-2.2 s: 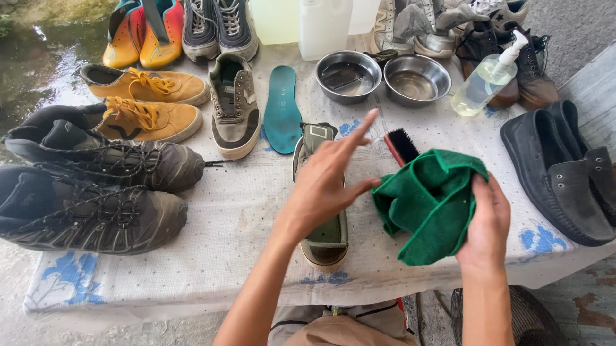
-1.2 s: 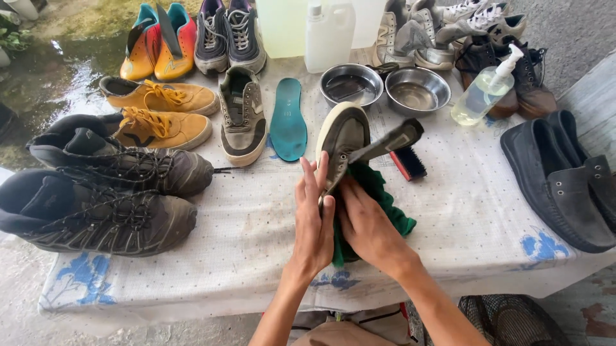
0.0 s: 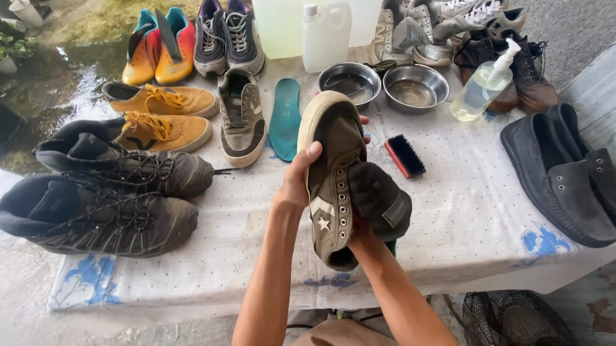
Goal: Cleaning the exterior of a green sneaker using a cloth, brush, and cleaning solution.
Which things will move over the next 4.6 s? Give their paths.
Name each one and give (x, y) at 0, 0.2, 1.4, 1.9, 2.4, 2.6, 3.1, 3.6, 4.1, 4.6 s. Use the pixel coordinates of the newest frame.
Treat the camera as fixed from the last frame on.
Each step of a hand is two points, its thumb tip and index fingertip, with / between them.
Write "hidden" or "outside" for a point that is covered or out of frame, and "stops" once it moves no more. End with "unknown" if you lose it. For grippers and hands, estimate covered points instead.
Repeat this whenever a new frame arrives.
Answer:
olive green sneaker with white star: (335, 178) (335, 182) (300, 132) (285, 135) (287, 135) (285, 133) (360, 139) (370, 142) (381, 147) (311, 134)
green microfiber cloth: (391, 246) (395, 247) (366, 204) (402, 207) (473, 196) (403, 197) (422, 187) stops
left hand: (322, 136)/(337, 126) (328, 139)/(347, 128) (275, 109)/(295, 87) (255, 114)/(278, 88) (257, 110)/(281, 85) (250, 108)/(274, 81) (398, 175)/(399, 89) (433, 223)/(493, 122) (439, 185)/(439, 91) (266, 75)/(283, 68)
right hand: (360, 196)/(350, 174) (364, 199)/(353, 178) (342, 210)/(322, 187) (404, 194)/(396, 182) (502, 154)/(493, 145) (400, 164)/(397, 151) (371, 204)/(392, 140) (391, 193)/(391, 151) (403, 167)/(412, 131) (329, 203)/(338, 188)

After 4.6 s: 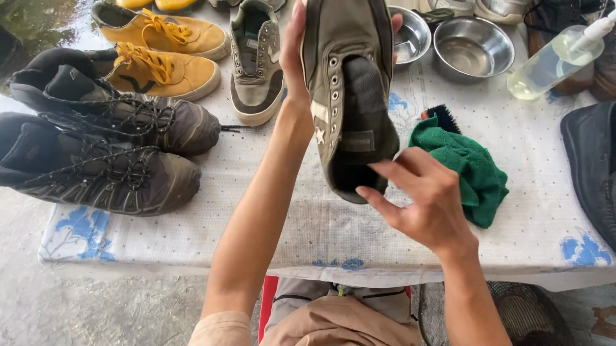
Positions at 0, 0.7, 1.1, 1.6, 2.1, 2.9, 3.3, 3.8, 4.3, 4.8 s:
olive green sneaker with white star: (351, 96) (342, 116) (348, 136) (355, 129) (354, 148) (348, 154) (346, 149) (348, 151) (357, 146) (358, 155)
left hand: (301, 6)/outside (307, 48)/(354, 44) (322, 77)/(330, 58) (355, 125)/(320, 52) (357, 147)/(359, 136) (360, 91)/(326, 41) (354, 93)/(328, 57) (348, 94)/(330, 61) (354, 97)/(336, 59) (348, 94)/(328, 62)
right hand: (360, 185)/(373, 168) (350, 193)/(328, 183) (338, 119)/(357, 81) (369, 58)/(398, 36) (359, 76)/(375, 63) (376, 78)/(410, 36) (360, 177)/(343, 149) (360, 170)/(355, 177) (331, 139)/(335, 127) (362, 193)/(357, 193)

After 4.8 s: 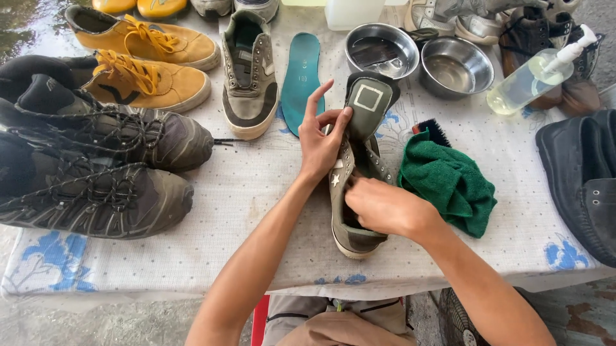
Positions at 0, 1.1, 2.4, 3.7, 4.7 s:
right hand: (360, 208)/(355, 208) (354, 213)/(365, 229) (388, 247)/(373, 248) (353, 265)/(380, 241) (417, 163)/(426, 153)

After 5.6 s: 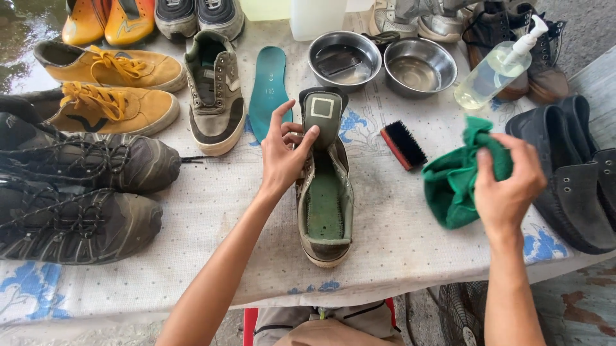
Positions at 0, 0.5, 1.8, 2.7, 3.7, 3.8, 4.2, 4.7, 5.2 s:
olive green sneaker with white star: (324, 185) (322, 185) (308, 123) (364, 153) (452, 136) (433, 103) (409, 97) (355, 107) (340, 117)
green microfiber cloth: (462, 178) (493, 170) stops
red brush with black bristles: (403, 145) (403, 145) (392, 194) (364, 192) hidden hidden hidden hidden hidden
left hand: (315, 128)/(295, 101) (333, 167)/(284, 121) (321, 104)/(219, 59) (363, 171)/(331, 40) (507, 183)/(561, 70) (483, 138)/(505, 28) (461, 123)/(439, 20) (408, 68)/(356, 21) (405, 107)/(357, 29)
right hand: (484, 149)/(493, 138) (383, 166)/(419, 134) (399, 222)/(393, 189) (345, 210)/(343, 197) (350, 178)/(351, 182) (348, 178)/(350, 190) (331, 175)/(339, 178) (318, 190)/(315, 177) (308, 194)/(314, 190)

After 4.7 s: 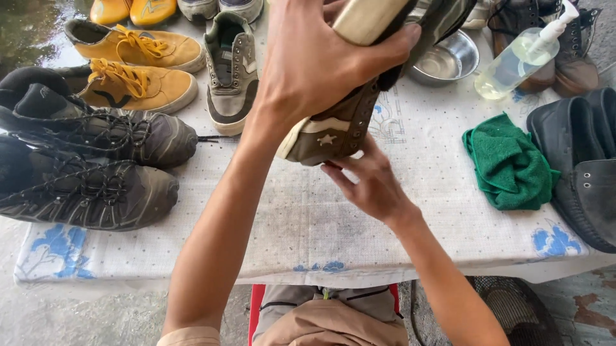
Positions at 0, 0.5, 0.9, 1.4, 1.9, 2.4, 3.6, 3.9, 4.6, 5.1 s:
olive green sneaker with white star: (361, 82) (345, 91) (351, 89) (354, 85) (326, 89) (309, 96) (299, 154) (302, 154) (310, 159) (338, 190)
green microfiber cloth: (509, 163) (509, 163) (509, 163) (509, 163) (509, 163) (509, 163) (509, 163) (509, 163) (509, 163) (495, 154)
red brush with black bristles: hidden hidden (358, 159) (362, 154) (357, 164) (358, 165) (363, 22) (365, 38) (364, 51) (364, 51)
left hand: (414, 40)/outside (409, 80)/(366, 1) (404, 99)/(371, 21) (404, 90)/(370, 12) (369, 82)/(312, 14) (343, 51)/(303, 11) (251, 104)/(244, 85) (254, 106)/(242, 82) (271, 114)/(230, 64) (303, 137)/(299, 94)
right hand: (324, 169)/(322, 157) (314, 173)/(320, 170) (357, 177)/(341, 152) (376, 172)/(359, 148) (378, 172)/(366, 169) (361, 174)/(328, 169) (374, 36)/(362, 2) (378, 43)/(363, 26) (374, 94)/(372, 77) (496, 145)/(493, 132)

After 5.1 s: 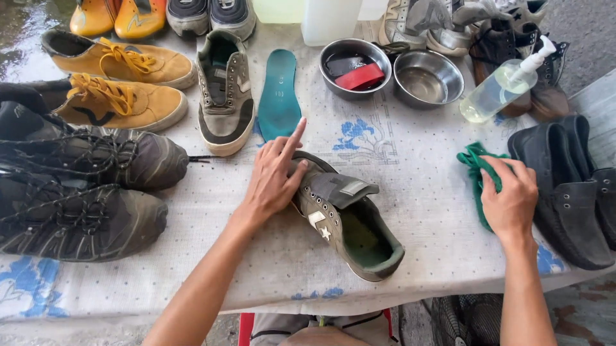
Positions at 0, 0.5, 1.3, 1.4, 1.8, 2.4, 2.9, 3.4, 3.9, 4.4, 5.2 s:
olive green sneaker with white star: (339, 216) (343, 215) (337, 223) (333, 224) (302, 176) (293, 165) (317, 123) (328, 132) (294, 141) (311, 125) (322, 122)
green microfiber cloth: (484, 178) (398, 149) (442, 154) stops
left hand: (304, 162)/(301, 120) (387, 136)/(369, 139) (319, 263)/(348, 162) (315, 249)/(341, 164) (293, 151)/(330, 131) (290, 153)/(302, 113) (316, 115)/(380, 72) (347, 110)/(316, 56) (308, 97)/(249, 45) (343, 108)/(281, 34) (310, 133)/(212, 48)
right hand: (486, 171)/(484, 158) (401, 132)/(409, 133) (390, 238)/(380, 207) (389, 234)/(381, 203) (376, 192)/(386, 162) (353, 201)/(365, 160) (357, 185)/(350, 150) (349, 192)/(346, 165) (338, 167)/(315, 155) (340, 168)/(320, 166) (354, 168)/(375, 106)

